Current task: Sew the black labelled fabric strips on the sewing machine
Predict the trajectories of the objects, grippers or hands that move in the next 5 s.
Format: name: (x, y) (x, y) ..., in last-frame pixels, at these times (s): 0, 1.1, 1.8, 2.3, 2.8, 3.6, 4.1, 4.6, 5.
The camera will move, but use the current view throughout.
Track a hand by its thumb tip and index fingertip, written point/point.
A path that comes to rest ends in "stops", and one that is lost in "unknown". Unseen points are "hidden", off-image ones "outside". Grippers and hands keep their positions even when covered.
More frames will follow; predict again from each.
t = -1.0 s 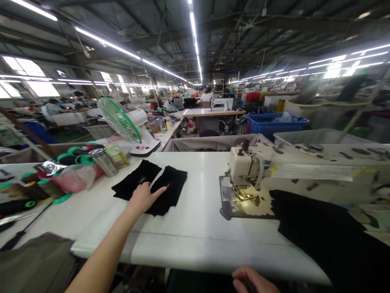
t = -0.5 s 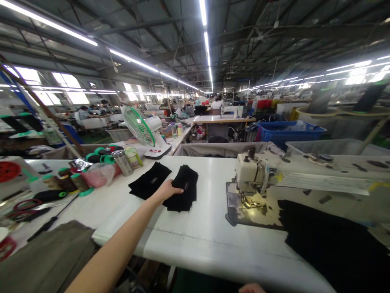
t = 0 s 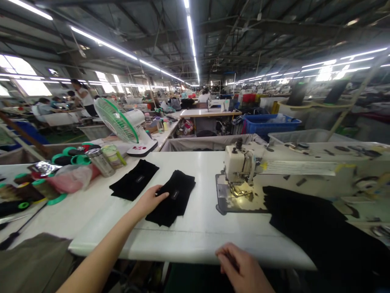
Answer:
stack of black labelled fabric strips: (172, 198) (171, 203) (169, 202) (173, 199) (176, 201) (133, 183) (142, 179) (154, 172) (154, 172)
black labelled fabric strip: hidden hidden hidden hidden hidden hidden hidden (309, 219) (315, 227)
small thread snips: hidden (190, 176) (188, 175) (188, 172) (190, 187) (197, 200) hidden hidden hidden
left hand: (170, 193)/(167, 192) (164, 195)/(162, 197) (165, 195)/(161, 196) (168, 192)/(164, 191) (170, 197)/(165, 195) (132, 175)/(128, 169) unknown
right hand: (215, 247)/(213, 257) (183, 178)/(186, 178) (177, 183)/(180, 182) (180, 175)/(183, 174) (182, 191)/(185, 188) (188, 203)/(190, 199) (212, 225)/(208, 222) (310, 226)/(302, 217) (330, 219)/(321, 216)

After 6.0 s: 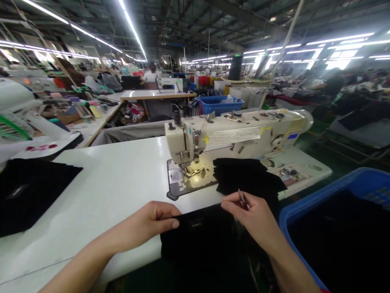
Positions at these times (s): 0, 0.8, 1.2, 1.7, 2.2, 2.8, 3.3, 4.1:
black labelled fabric strip: (198, 236) (177, 215) (176, 209) (176, 206) (176, 206) (177, 205) (177, 193) (177, 185)
small thread snips: (243, 199) (207, 232) (203, 243) (201, 239) (200, 238) (198, 238) (201, 242) (197, 223)
left hand: (184, 225)/(186, 231) (185, 176)/(183, 178) (180, 185)/(186, 180) (180, 181)/(186, 177) (180, 181)/(187, 177) (181, 181)/(187, 176) (180, 220)/(191, 215) (183, 225)/(192, 211)
right hand: (221, 202)/(222, 206) (192, 236)/(199, 244) (199, 229)/(190, 223) (197, 225)/(190, 224) (197, 224)/(190, 224) (198, 223)/(191, 224) (198, 227)/(192, 221) (196, 217)/(195, 217)

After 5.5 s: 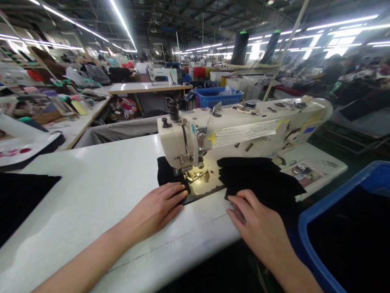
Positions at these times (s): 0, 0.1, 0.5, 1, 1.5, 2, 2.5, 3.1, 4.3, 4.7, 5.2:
black labelled fabric strip: (170, 175) (169, 174) (165, 167) (160, 161) (162, 160) (151, 165) (128, 179) stops
black labelled fabric strip: (259, 189) (259, 189) (259, 189) (254, 188) (254, 193) (266, 206) (206, 229) (196, 237) (179, 227) stops
small thread snips: (238, 213) (245, 212) (252, 208) (263, 203) (274, 198) (299, 196) (247, 198) (253, 210) (216, 273) (214, 268) (211, 268)
left hand: (181, 205)/(189, 194) (181, 203)/(188, 193) (180, 195)/(186, 186) (179, 187)/(185, 181) (179, 185)/(184, 179) (172, 187)/(169, 182) (200, 216)/(203, 213) (171, 218)/(172, 221) (183, 187)/(187, 184) stops
right hand: (235, 208)/(230, 201) (242, 205)/(238, 199) (248, 202)/(239, 194) (245, 192)/(248, 198) (255, 190)/(254, 198) (279, 182)/(275, 183) (227, 192)/(223, 204) (231, 213)/(236, 221) (213, 250)/(200, 251) (212, 250)/(202, 252) (213, 253)/(200, 249)

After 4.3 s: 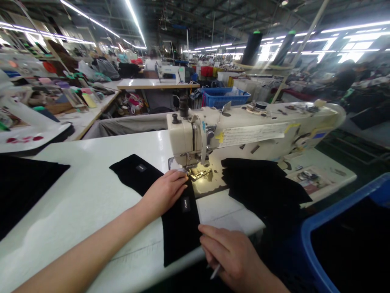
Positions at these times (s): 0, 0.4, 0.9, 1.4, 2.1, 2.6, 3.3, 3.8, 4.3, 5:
black labelled fabric strip: (181, 223) (181, 221) (181, 220) (182, 218) (179, 206) (178, 182) (176, 175) (173, 168) (170, 162) (167, 156)
small thread snips: (216, 271) (214, 267) (210, 266) (211, 268) (203, 240) (200, 226) (196, 208) (220, 208) (245, 208) (252, 207)
left hand: (186, 184)/(191, 181) (187, 183)/(191, 180) (185, 185)/(191, 179) (185, 185)/(190, 179) (184, 177)/(186, 173) (184, 209)/(192, 203) (185, 209)/(193, 201) (184, 201)/(193, 192) (184, 192)/(190, 185) (182, 184)/(189, 178)
right hand: (214, 248)/(200, 248) (212, 248)/(202, 249) (213, 251)/(200, 247) (214, 253)/(198, 240) (207, 233)/(197, 226) (201, 219)/(195, 215) (197, 204)/(194, 201) (197, 196)/(195, 195) (241, 200)/(239, 195) (245, 198)/(243, 195)

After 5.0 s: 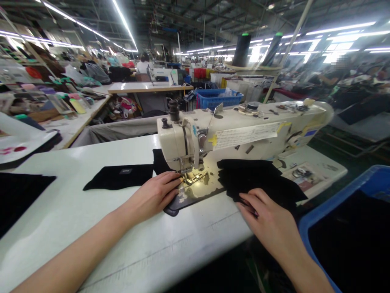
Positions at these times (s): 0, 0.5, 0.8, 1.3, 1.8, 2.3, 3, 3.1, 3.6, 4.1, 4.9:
black labelled fabric strip: (160, 162) (159, 160) (149, 166) (134, 180) stops
black labelled fabric strip: (259, 189) (257, 195) (273, 205) (192, 253) (181, 241) (179, 234) (178, 228) (179, 228) (178, 226) (178, 226) (174, 196)
small thread snips: (249, 209) (284, 208) (363, 229) (230, 242) (214, 266) (199, 268) (213, 273) (213, 273) (210, 272) (212, 278) (203, 244)
left hand: (177, 189)/(185, 183) (177, 189)/(183, 181) (172, 192)/(166, 190) (198, 210)/(197, 210) (184, 184)/(181, 188) (180, 188)/(182, 186) (181, 189)/(186, 186) (181, 189)/(187, 186) (180, 189)/(186, 186) (181, 201)/(187, 192) (183, 241)/(196, 228)
right hand: (242, 201)/(240, 197) (272, 195)/(266, 188) (306, 200)/(306, 208) (204, 242)/(206, 250) (190, 270)/outside (207, 264)/(201, 252) (207, 250)/(196, 244) (207, 250)/(196, 244) (209, 249)/(196, 244) (207, 255)/(196, 245) (202, 235)/(197, 233)

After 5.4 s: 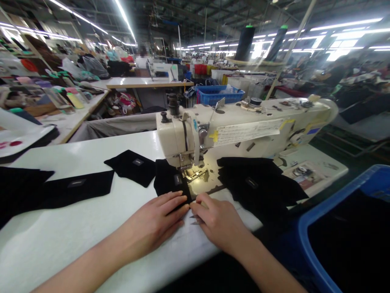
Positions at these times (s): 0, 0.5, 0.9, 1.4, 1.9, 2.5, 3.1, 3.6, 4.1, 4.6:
black labelled fabric strip: (171, 181) (167, 171) (164, 164) (159, 157) (160, 157) (155, 160) (135, 175) stops
black labelled fabric strip: (258, 190) (258, 190) (258, 190) (258, 190) (258, 190) (247, 188) (199, 235) (179, 241) (177, 238) (175, 234)
small thread snips: (197, 220) (194, 212) (206, 224) (211, 223) (251, 198) (248, 208) (243, 223) (222, 265) (217, 272) (217, 273)
left hand: (182, 220)/(192, 209) (179, 206)/(187, 197) (176, 194)/(185, 188) (175, 185)/(183, 180) (174, 185)/(184, 179) (169, 190)/(176, 180) (191, 192)/(192, 200) (184, 186)/(178, 191) (184, 183)/(181, 186) (181, 178)/(176, 185)
right hand: (198, 213)/(194, 213) (196, 207)/(191, 202) (210, 219)/(200, 214) (218, 221)/(203, 212) (242, 192)/(245, 188) (247, 159)/(242, 157) (217, 224)/(215, 224) (196, 266)/(202, 277) (193, 269)/outside (197, 267)/outside

